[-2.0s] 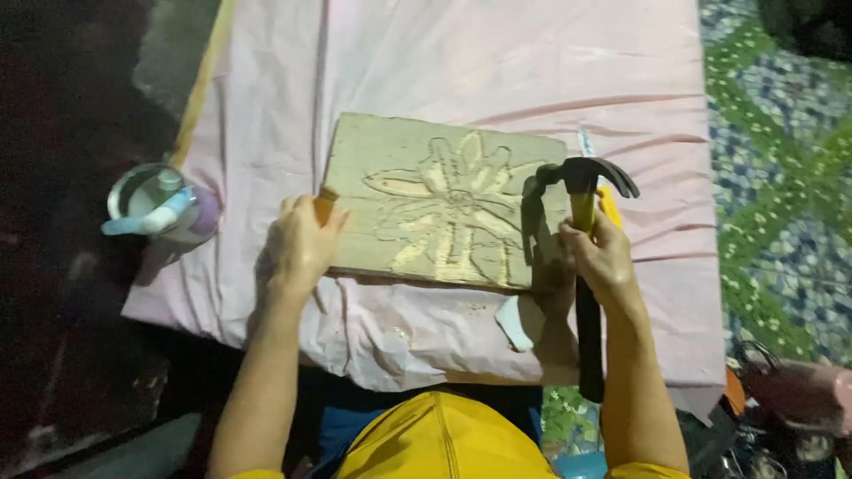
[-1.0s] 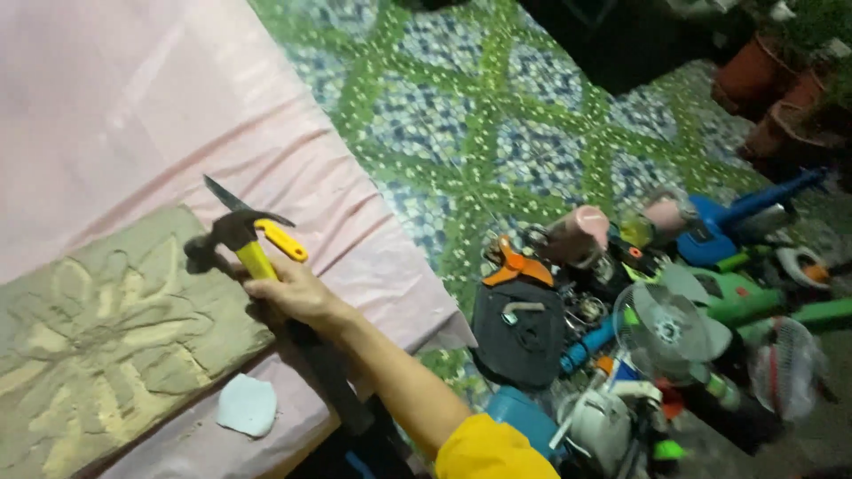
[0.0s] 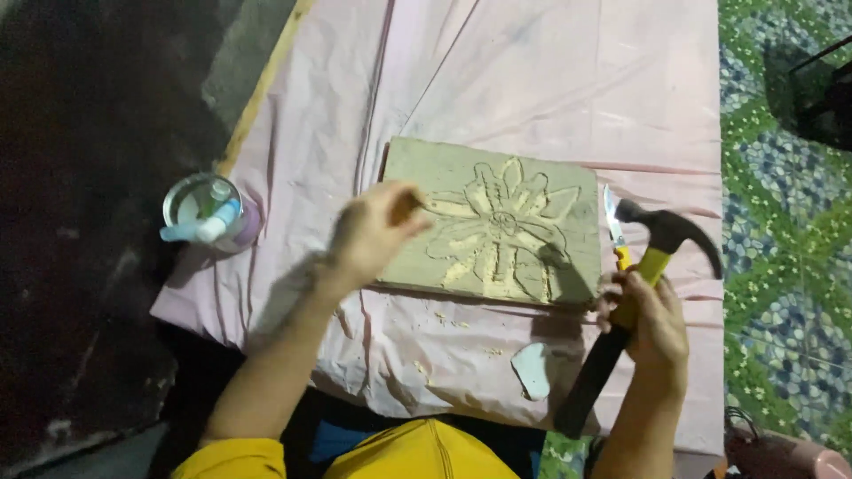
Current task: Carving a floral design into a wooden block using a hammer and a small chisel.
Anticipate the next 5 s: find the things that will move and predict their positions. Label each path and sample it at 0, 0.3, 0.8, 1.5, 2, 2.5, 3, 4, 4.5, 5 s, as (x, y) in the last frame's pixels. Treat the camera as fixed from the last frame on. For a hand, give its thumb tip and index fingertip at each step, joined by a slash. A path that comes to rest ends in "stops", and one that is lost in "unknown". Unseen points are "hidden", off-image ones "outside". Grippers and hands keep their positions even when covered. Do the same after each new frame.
claw hammer with yellow and black handle: (643, 283) (587, 284) (599, 285) (612, 269) (597, 281) (587, 274) (574, 262) (536, 192) (485, 149) (463, 151)
small chisel with wooden handle: (397, 209) (438, 245) (415, 255) (472, 186) (476, 199) (471, 197) (468, 198) (454, 205) (445, 197) (435, 197)
left hand: (430, 232)/(423, 203) (463, 259)/(475, 245) (445, 272)/(453, 264) (500, 175)/(503, 182) (495, 193)/(509, 186) (498, 181)/(499, 182) (498, 190)/(485, 200) (482, 193)/(479, 195) (463, 179)/(461, 184) (449, 170)/(447, 178)
right hand: (623, 274)/(621, 265) (578, 282)/(567, 278) (588, 284)/(578, 280) (600, 272)/(586, 262) (582, 285)/(568, 271) (569, 280)/(558, 267) (554, 270)/(545, 257) (510, 221)/(522, 218) (473, 181)/(491, 184) (467, 173)/(475, 181)

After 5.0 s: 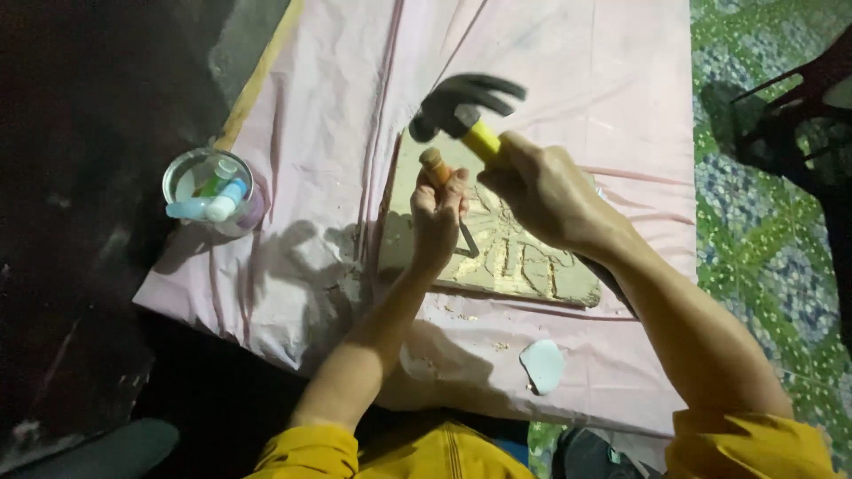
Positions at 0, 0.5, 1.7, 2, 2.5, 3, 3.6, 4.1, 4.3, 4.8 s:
claw hammer with yellow and black handle: (490, 152) (497, 150) (498, 158) (502, 154) (481, 155) (487, 149) (470, 144) (465, 156) (483, 148) (462, 160)
left hand: (464, 170)/(459, 178) (454, 169)/(449, 177) (448, 165)/(443, 177) (459, 171)/(452, 179) (455, 171)/(450, 178) (451, 169)/(447, 178) (438, 167)/(435, 176) (435, 165)/(436, 186) (439, 164)/(437, 178) (442, 168)/(440, 179)
right hand: (493, 172)/(499, 180) (493, 172)/(507, 183) (492, 177)/(509, 190) (490, 174)/(509, 186) (480, 181)/(495, 183) (481, 173)/(497, 183) (467, 172)/(478, 178) (465, 176)/(472, 181) (478, 170)/(491, 179) (464, 182)/(473, 188)

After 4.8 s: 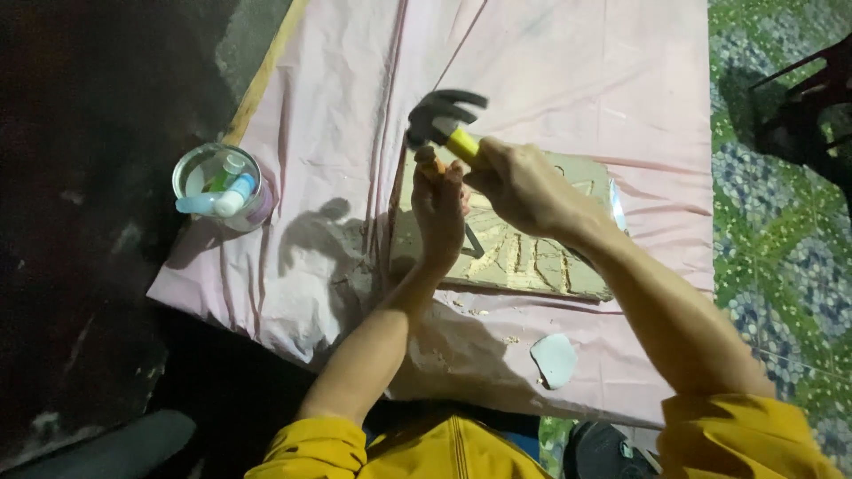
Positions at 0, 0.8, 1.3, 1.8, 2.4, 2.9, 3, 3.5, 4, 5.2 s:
claw hammer with yellow and black handle: (473, 154) (461, 149) (475, 134) (479, 150) (476, 148) (464, 168) (466, 160) (456, 170) (506, 172) (658, 349)
small chisel with wooden handle: (449, 198) (447, 205) (453, 201) (448, 204) (444, 208) (445, 217) (443, 211) (449, 219) (445, 218) (593, 299)
left hand: (453, 163)/(451, 173) (444, 166)/(446, 176) (446, 164)/(446, 177) (446, 165)/(446, 180) (439, 177)/(448, 201) (437, 176)/(444, 196) (437, 176)/(441, 195) (444, 178)/(451, 200) (441, 182)/(446, 197) (636, 332)/(644, 295)
right hand: (475, 176)/(484, 182) (464, 176)/(473, 172) (469, 170)/(482, 166) (478, 172)/(490, 180) (476, 177)/(484, 185) (471, 186)/(477, 197) (466, 187)/(476, 190) (459, 195)/(469, 196) (505, 195)/(510, 200) (644, 344)/(638, 349)

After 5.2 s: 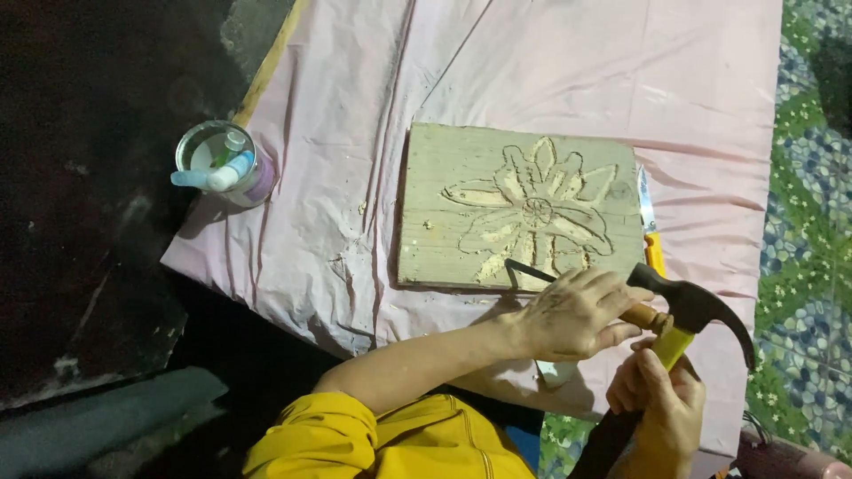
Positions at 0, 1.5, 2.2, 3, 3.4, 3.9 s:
claw hammer with yellow and black handle: (663, 357) (714, 399) (675, 388) (651, 382) (670, 378) (682, 385)
small chisel with wooden handle: (592, 297) (593, 286) (582, 283) (560, 271) (578, 283) (578, 278)
left hand: (635, 336)/(649, 296) (605, 301)/(635, 282) (604, 297)/(615, 282) (590, 281)/(606, 276) (598, 292)/(613, 286) (601, 293)/(614, 278)
right hand: (647, 350)/(641, 355) (693, 391)/(674, 399) (658, 376)/(654, 392) (633, 372)/(637, 402) (653, 363)/(646, 380) (661, 367)/(655, 393)

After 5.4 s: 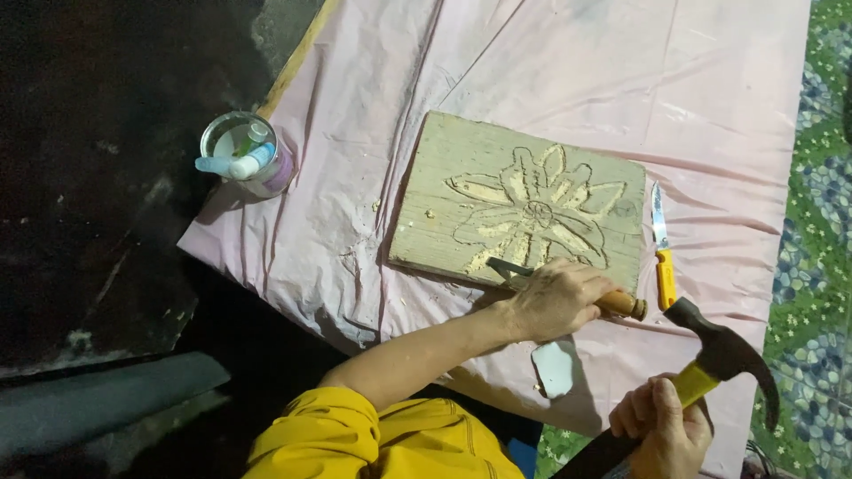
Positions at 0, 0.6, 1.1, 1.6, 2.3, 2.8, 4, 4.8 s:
claw hammer with yellow and black handle: (682, 392) (674, 388) (659, 379) (674, 395) (647, 374) (686, 390) (642, 373) (607, 334)
small chisel with wooden handle: (572, 287) (564, 285) (557, 277) (573, 283) (556, 277) (570, 279) (550, 278) (461, 184)
left hand: (598, 306)/(621, 285) (588, 298)/(609, 290) (581, 286)/(597, 286) (595, 293)/(628, 286) (586, 294)/(604, 277) (594, 292)/(617, 283) (577, 283)/(597, 286) (463, 179)/(487, 159)
right hand: (664, 375)/(650, 393) (647, 373)/(645, 397) (636, 369)/(631, 388) (656, 382)/(648, 399) (632, 365)/(627, 385) (663, 373)/(655, 400) (625, 360)/(623, 384) (590, 331)/(589, 345)

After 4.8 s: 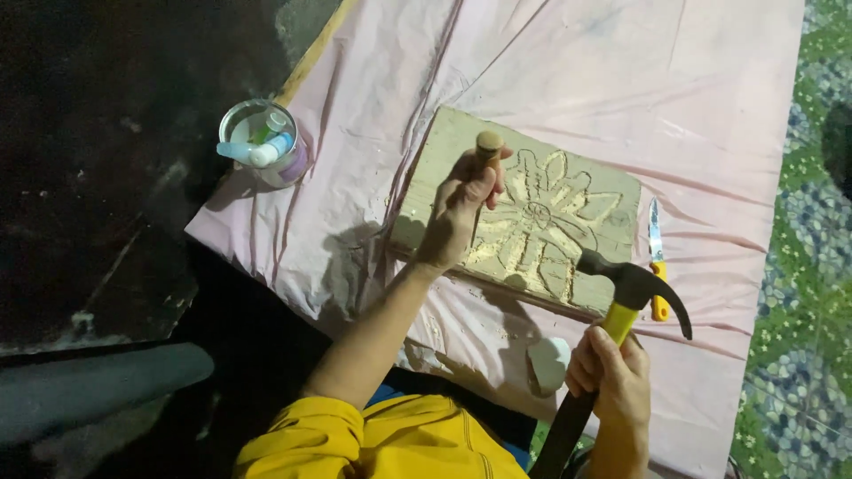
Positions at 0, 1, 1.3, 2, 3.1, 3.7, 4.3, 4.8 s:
claw hammer with yellow and black handle: (611, 333) (604, 324) (600, 319) (494, 151) (430, 141) (454, 159) (442, 161) (447, 154)
small chisel with wooden handle: (482, 180) (475, 184) (471, 185) (459, 191) (444, 195) (438, 195) (443, 208) (437, 198)
left hand: (486, 175)/(507, 156) (486, 179)/(493, 168) (481, 183)/(488, 169) (470, 188)/(468, 181) (444, 186)/(448, 190) (438, 183)/(440, 176) (441, 184)/(447, 183) (434, 184)/(437, 178)
right hand: (595, 329)/(593, 342) (586, 322)/(584, 331) (581, 317)/(579, 329) (487, 178)/(500, 181) (433, 171)/(447, 168) (453, 181)/(468, 184) (445, 179)/(460, 185) (448, 176)/(460, 183)

